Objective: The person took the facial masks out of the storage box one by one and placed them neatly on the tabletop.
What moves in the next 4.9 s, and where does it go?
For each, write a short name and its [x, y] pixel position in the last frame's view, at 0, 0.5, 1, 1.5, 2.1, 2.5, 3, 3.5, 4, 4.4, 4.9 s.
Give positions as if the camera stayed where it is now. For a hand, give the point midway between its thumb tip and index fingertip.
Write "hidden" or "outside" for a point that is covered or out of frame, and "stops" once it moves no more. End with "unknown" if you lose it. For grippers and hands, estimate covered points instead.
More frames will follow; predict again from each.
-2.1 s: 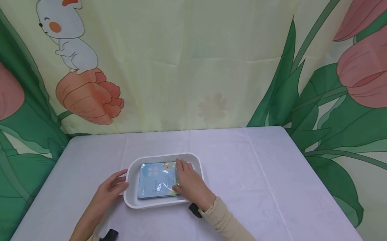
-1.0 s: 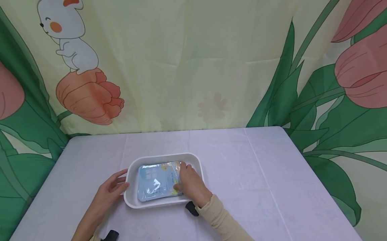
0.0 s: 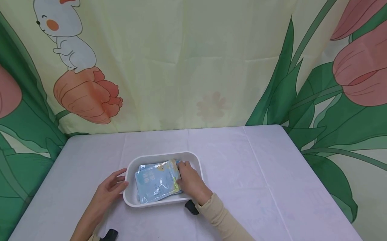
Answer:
light blue mask packet with yellow flowers: [158, 181] [157, 180] [156, 180] [157, 179] [159, 178] [162, 177] [167, 172] [177, 165] [187, 157] [195, 152] [204, 147]
right hand: [179, 175] [179, 174] [176, 170] [176, 169] [177, 166] [180, 165] [186, 160] [196, 156] [207, 150] [215, 146] [224, 142]

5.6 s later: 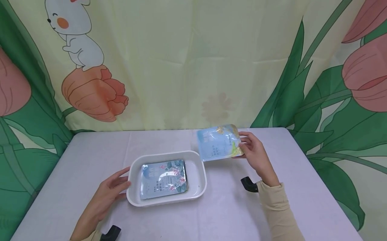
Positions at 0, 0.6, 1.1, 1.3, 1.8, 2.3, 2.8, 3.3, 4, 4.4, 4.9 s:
light blue mask packet with yellow flowers: [220, 143] [223, 144] [220, 147] [219, 148] [215, 151] [215, 153] stops
right hand: [240, 139] [243, 140] [240, 144] [238, 145] [234, 147] [233, 150] [235, 151] [233, 150] [226, 149] [221, 150] [213, 153]

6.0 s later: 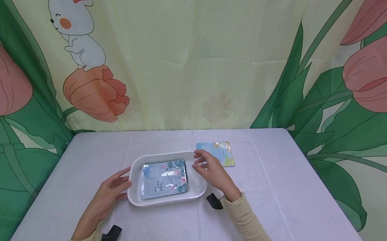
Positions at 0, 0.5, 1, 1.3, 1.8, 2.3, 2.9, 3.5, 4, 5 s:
right hand: [195, 160] [187, 166] [184, 170] [182, 171] [181, 173] [181, 173] [178, 174] stops

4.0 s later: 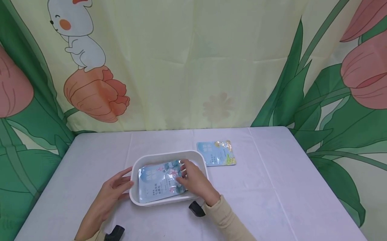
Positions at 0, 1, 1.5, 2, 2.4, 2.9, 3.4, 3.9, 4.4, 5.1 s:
blue mask packet with pink lotus flowers: [161, 181] [161, 181] [162, 181] [165, 179] [166, 179] [168, 177] [173, 173] [181, 170] [190, 166] [200, 160]
right hand: [179, 173] [178, 174] [180, 173] [182, 169] [183, 168] [186, 166] [191, 162] [200, 159] [210, 155] [220, 151]

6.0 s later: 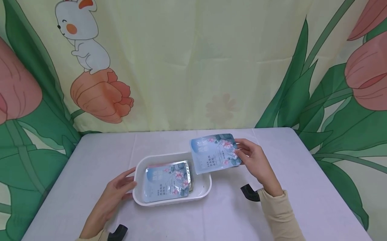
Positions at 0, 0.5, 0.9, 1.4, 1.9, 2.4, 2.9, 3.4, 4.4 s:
blue mask packet with pink lotus flowers: [216, 153] [226, 151] [236, 149] [243, 148] [256, 146] [264, 147] [266, 147] [262, 150] [257, 155]
right hand: [237, 147] [248, 145] [259, 144] [265, 144] [279, 142] [287, 142] [287, 143] [283, 146] [276, 153]

